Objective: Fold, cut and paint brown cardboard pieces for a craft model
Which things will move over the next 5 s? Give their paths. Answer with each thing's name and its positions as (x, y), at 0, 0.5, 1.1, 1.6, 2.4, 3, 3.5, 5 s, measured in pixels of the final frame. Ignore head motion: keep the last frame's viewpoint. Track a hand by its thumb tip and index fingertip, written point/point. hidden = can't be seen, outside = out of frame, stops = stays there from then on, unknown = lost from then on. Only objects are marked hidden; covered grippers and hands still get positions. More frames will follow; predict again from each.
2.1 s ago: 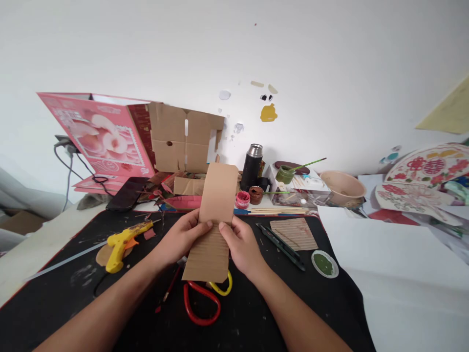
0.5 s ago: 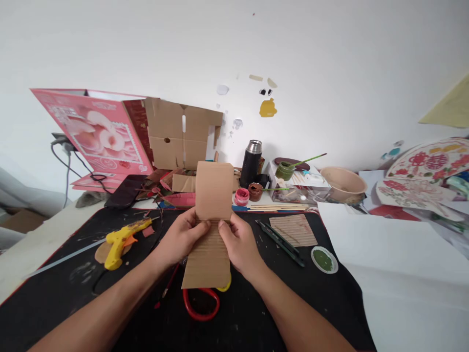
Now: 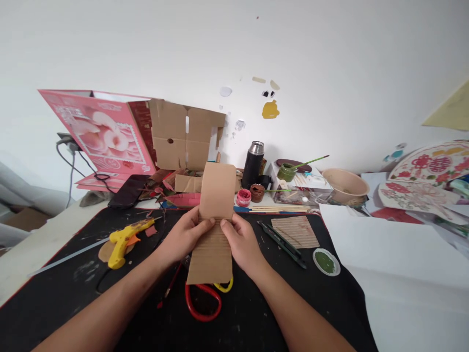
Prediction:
long brown cardboard strip: (215, 227) (215, 227) (216, 229) (214, 232) (214, 233) (213, 236) (214, 239) (214, 242)

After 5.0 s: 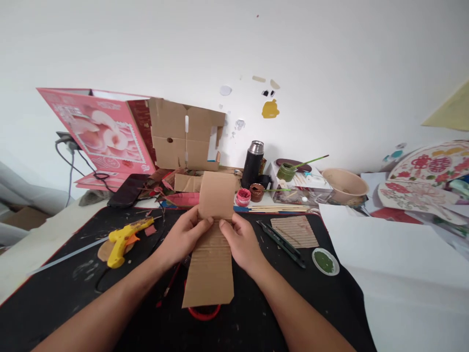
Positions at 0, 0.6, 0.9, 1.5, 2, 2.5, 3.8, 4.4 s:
long brown cardboard strip: (213, 242) (212, 245) (213, 244) (212, 247) (211, 251) (207, 248) (210, 251) (212, 256)

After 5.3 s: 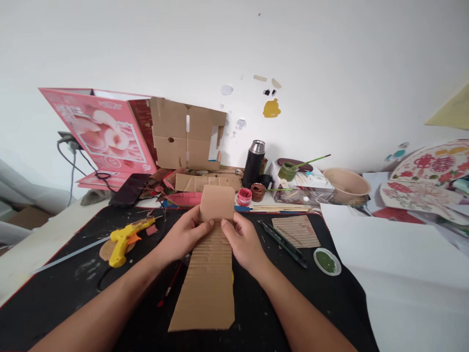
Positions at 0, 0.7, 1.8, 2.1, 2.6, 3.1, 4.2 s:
long brown cardboard strip: (211, 255) (211, 256) (213, 259) (211, 262) (211, 264) (211, 262) (212, 266)
right hand: (218, 221)/(215, 222) (218, 221)/(218, 224) (219, 222)/(222, 228) (217, 222)/(216, 226) (217, 222)/(216, 224) (219, 222)/(217, 225) (220, 222)/(219, 227)

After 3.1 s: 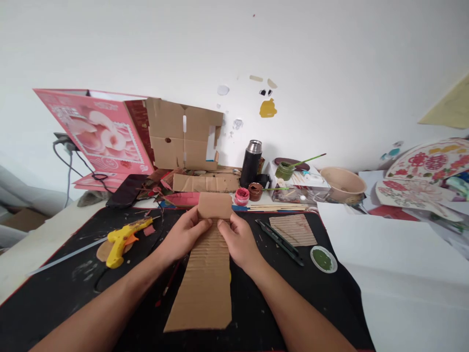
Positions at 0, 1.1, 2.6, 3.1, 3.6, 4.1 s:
long brown cardboard strip: (207, 261) (208, 265) (207, 268) (205, 269) (205, 271) (209, 268)

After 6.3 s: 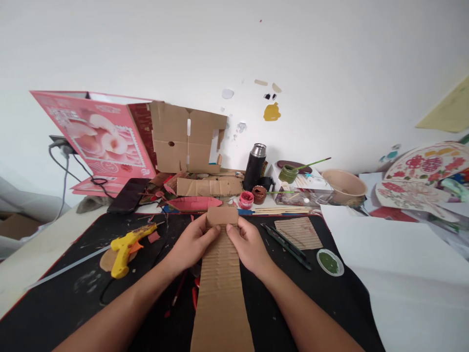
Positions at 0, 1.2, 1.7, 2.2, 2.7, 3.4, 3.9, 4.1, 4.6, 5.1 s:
left hand: (224, 225)/(226, 220) (226, 224)/(228, 218) (225, 225)/(227, 216) (224, 226)/(224, 218) (224, 224)/(224, 220) (227, 226)/(224, 222) (226, 225)/(221, 223) (225, 223)/(220, 223) (227, 227)/(220, 227) (225, 223)/(220, 223)
right hand: (225, 224)/(218, 222) (223, 226)/(218, 224) (224, 224)/(219, 224) (223, 226)/(216, 224) (222, 227)/(216, 228) (223, 227)/(216, 224) (221, 229)/(219, 232) (221, 228)/(220, 231) (223, 227)/(216, 225) (222, 227)/(216, 225)

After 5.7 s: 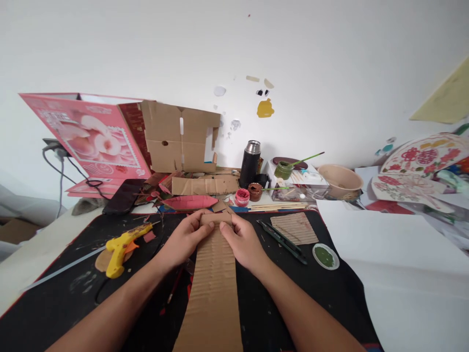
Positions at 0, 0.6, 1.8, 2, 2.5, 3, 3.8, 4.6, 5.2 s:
long brown cardboard strip: (214, 284) (212, 287) (209, 286) (208, 286) (205, 285) (206, 286) (208, 285) (202, 286) (207, 285)
right hand: (218, 224)/(213, 223) (217, 226)/(210, 228) (218, 227)/(218, 233) (219, 226)/(216, 230) (216, 225)/(213, 227) (214, 225)/(214, 233) (215, 224)/(223, 234) stops

